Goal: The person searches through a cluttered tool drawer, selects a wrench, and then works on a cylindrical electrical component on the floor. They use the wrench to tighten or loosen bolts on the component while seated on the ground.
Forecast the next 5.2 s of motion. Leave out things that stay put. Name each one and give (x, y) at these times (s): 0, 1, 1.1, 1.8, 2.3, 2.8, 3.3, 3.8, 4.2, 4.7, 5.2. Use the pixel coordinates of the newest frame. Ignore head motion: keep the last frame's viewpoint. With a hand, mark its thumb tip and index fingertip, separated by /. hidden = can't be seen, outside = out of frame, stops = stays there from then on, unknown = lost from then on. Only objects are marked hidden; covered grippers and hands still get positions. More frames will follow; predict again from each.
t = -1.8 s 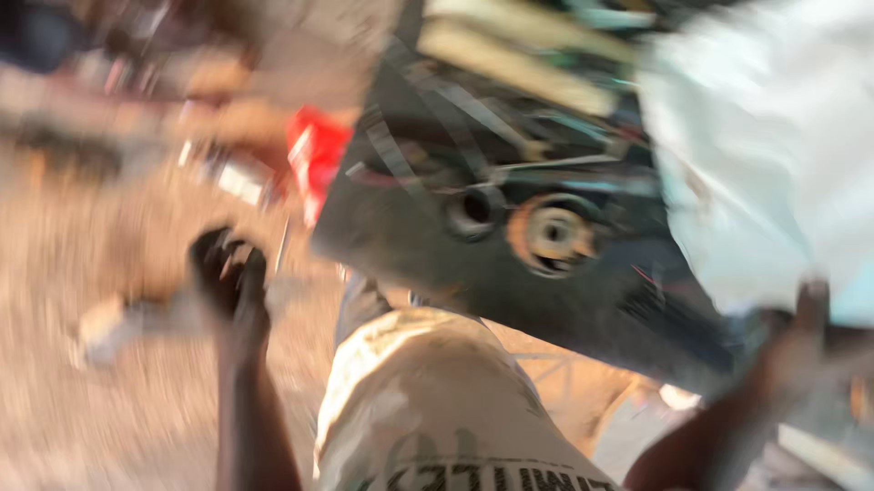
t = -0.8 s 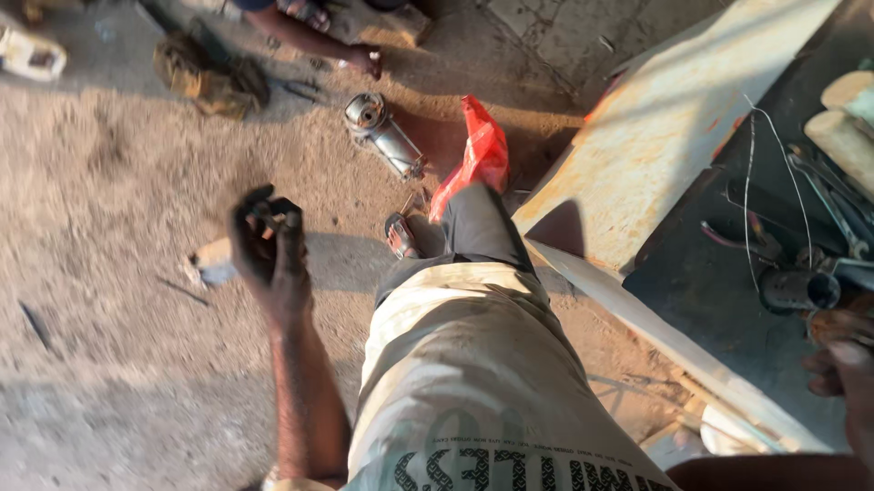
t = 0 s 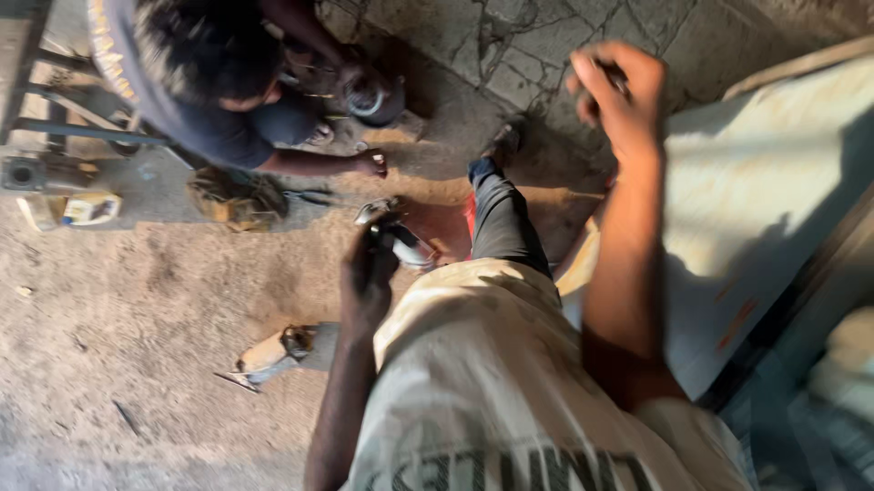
metal tool drawer: hidden (816, 88) (816, 88) (816, 88) outside outside outside outside stops
handful of bolts and nuts: (380, 232) outside outside outside outside outside outside outside outside outside outside
left hand: (389, 241)/(393, 217) outside outside outside outside outside outside outside outside outside outside
right hand: (581, 62)/(576, 65) outside outside outside outside outside outside outside outside outside outside

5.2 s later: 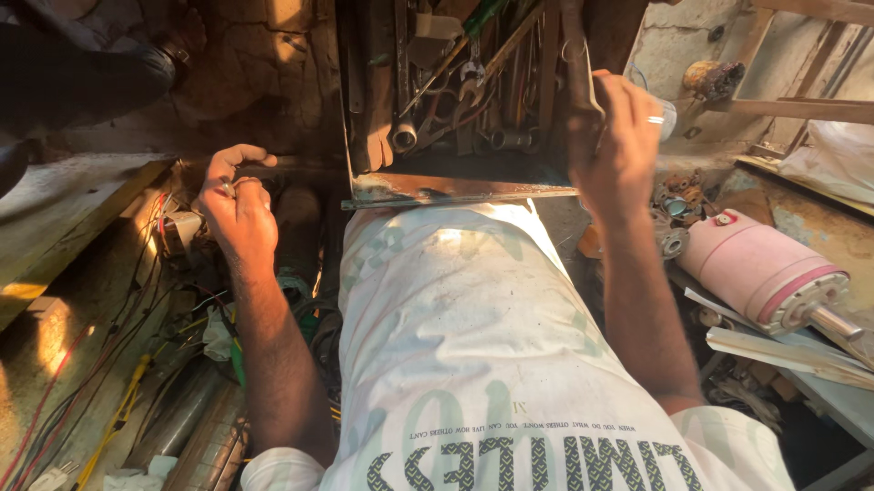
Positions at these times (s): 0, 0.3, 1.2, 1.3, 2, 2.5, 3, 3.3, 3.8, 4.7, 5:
long offset ring wrench: hidden hidden hidden hidden hidden (531, 94) (512, 92) (453, 151) (225, 153) (216, 187) (216, 163)
handful of bolts and nuts: (228, 190) (231, 194) (238, 188) (239, 192) (248, 186) (242, 190) (294, 184) (390, 208) (230, 222) (229, 250) (227, 236)
small wooden-handled hammer: (579, 75) (514, 122) hidden hidden hidden hidden hidden hidden hidden hidden hidden
left hand: (250, 183)/(260, 158) (254, 190)/(259, 163) (263, 184)/(266, 161) (264, 187)/(266, 161) (271, 183)/(278, 158) (267, 186)/(275, 155) (318, 159)/(329, 138) (410, 164)/(419, 140) (232, 187)/(264, 175) (219, 220)/(255, 206) (220, 205)/(255, 187)
right hand: (583, 117)/(600, 87) (497, 162)/(488, 145) (533, 127)/(538, 111) (498, 144)/(516, 124) (489, 136)/(503, 132) (526, 90)/(538, 95) (520, 93)/(561, 96) (486, 161)/(533, 157) (411, 113)/(406, 63) (486, 128)/(486, 51) (434, 108)/(427, 53)

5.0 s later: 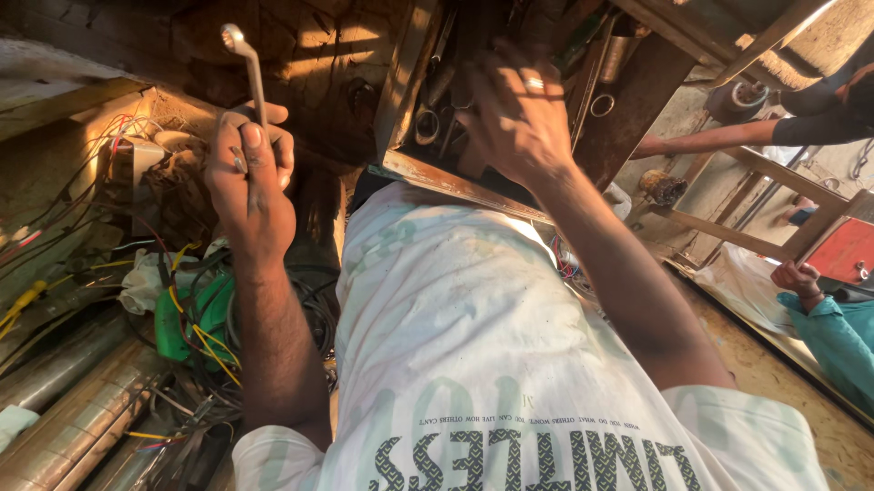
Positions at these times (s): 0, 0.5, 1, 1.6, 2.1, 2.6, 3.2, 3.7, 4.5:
long offset ring wrench: (257, 85) (250, 109) (279, 98) (296, 92) (287, 91) (277, 79) (295, 74) stops
handful of bolts and nuts: (238, 162) (241, 183) (265, 173) (281, 167) (273, 164) (261, 152) (276, 143) stops
left hand: (248, 126)/(282, 126) (243, 147)/(279, 143) (272, 137)/(303, 140) (287, 132)/(316, 132) (279, 132)/(309, 128) (268, 118)/(297, 125) (283, 108)/(311, 116) (277, 111)/(305, 120) (283, 113)/(308, 123)
right hand: (463, 119)/(473, 69) (415, 123)/(425, 85) (448, 131)/(431, 79) (430, 127)/(438, 88) (496, 154)/(493, 113) (504, 158)/(505, 124) (503, 163)/(501, 126) (446, 127)/(426, 93) (502, 155)/(493, 139)

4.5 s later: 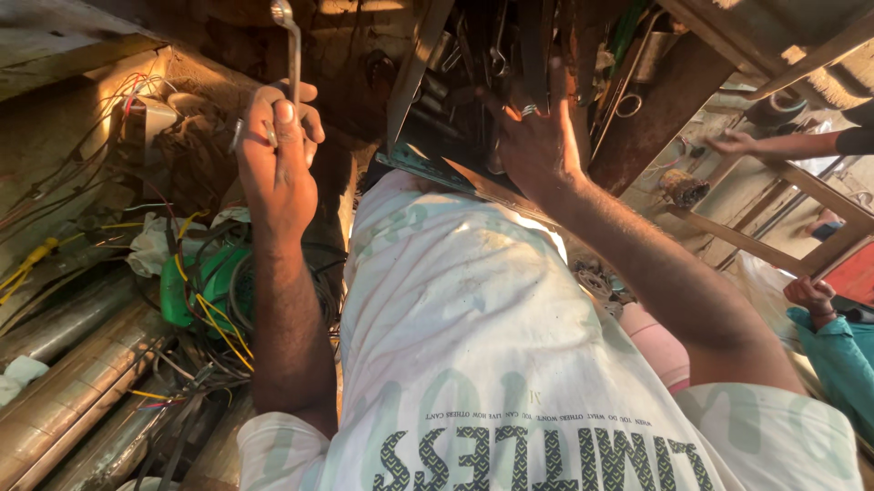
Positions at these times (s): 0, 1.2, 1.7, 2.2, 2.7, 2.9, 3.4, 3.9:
long offset ring wrench: (295, 63) (296, 55) (275, 55) (284, 50) stops
handful of bolts and nuts: (270, 136) (266, 125) (245, 127) (253, 123) stops
left hand: (281, 101)/(308, 110) (286, 90)/(310, 96) (267, 90)/(293, 97) (274, 86)/(301, 92) stops
right hand: (513, 151)/(505, 133) (440, 153)/(436, 156) (412, 137)/(388, 103) (403, 115)/(392, 81) (398, 109)/(395, 58) (411, 110)/(400, 57) (405, 106)/(392, 73) (386, 115)/(416, 58)

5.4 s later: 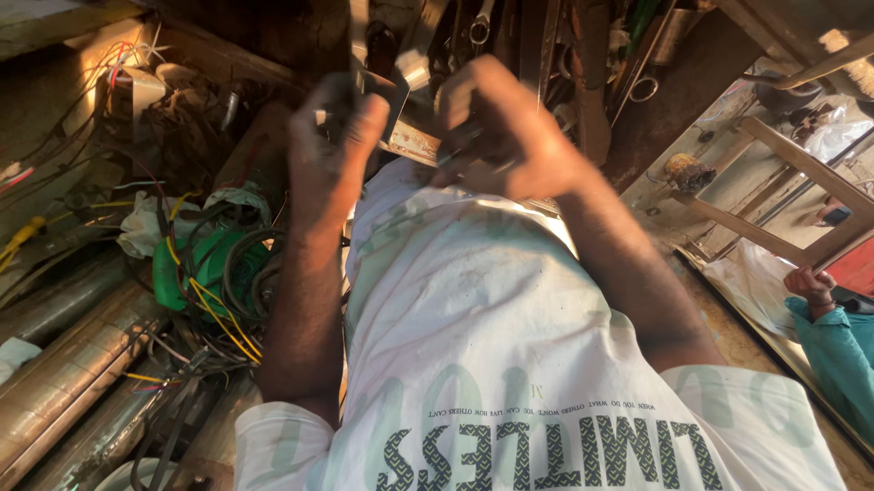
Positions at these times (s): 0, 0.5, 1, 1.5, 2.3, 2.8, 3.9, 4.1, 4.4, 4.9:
metal tool drawer: (546, 95) (546, 95) (546, 95) (546, 95) (517, 64) (527, 66) (561, 4) stops
long offset ring wrench: (359, 48) (290, 47) (345, 65) (378, 75) (318, 74) (333, 85) (474, 69) (478, 107) (467, 145) (592, 97)
small steel wrench: (406, 85) (303, 88) (343, 107) (336, 101) (327, 94) (342, 107) (436, 102) (439, 121) (429, 135) (400, 94)
left hand: (366, 105)/(365, 101) (317, 85)/(328, 110) (361, 81)/(360, 100) (392, 92)/(387, 105) (353, 115)/(345, 109) (362, 119)/(355, 111) (465, 105)/(461, 90) (453, 136)/(462, 107) (446, 170)/(460, 146) (415, 105)/(403, 120)
right hand: (459, 174)/(457, 102) (449, 62)/(444, 33) (471, 49)/(457, 36) unknown

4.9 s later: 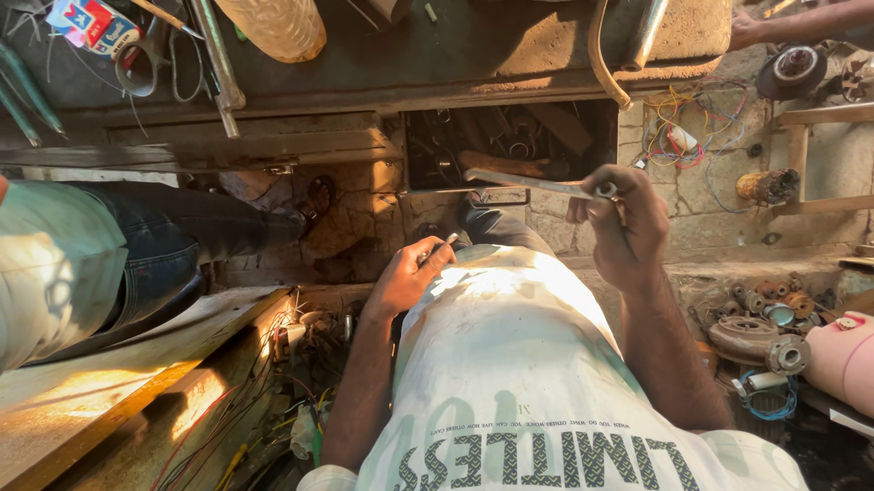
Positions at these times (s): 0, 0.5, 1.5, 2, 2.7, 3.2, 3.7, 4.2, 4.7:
long offset ring wrench: (539, 184) (466, 140) hidden hidden hidden hidden hidden hidden hidden
small steel wrench: (440, 248) (424, 239) (739, 158) (795, 24) outside outside outside outside outside
handful of bolts and nuts: hidden hidden hidden (788, 43) outside outside outside outside outside
left hand: (450, 249)/(451, 263) (428, 244)/(439, 251) (755, 162)/(756, 170) (813, 24)/(805, 37) outside outside outside outside outside
right hand: (593, 191)/(589, 184) (570, 185)/(578, 153) (809, 258)/(814, 245) (850, 93)/(843, 78) (803, 47)/(797, 51) outside outside outside outside

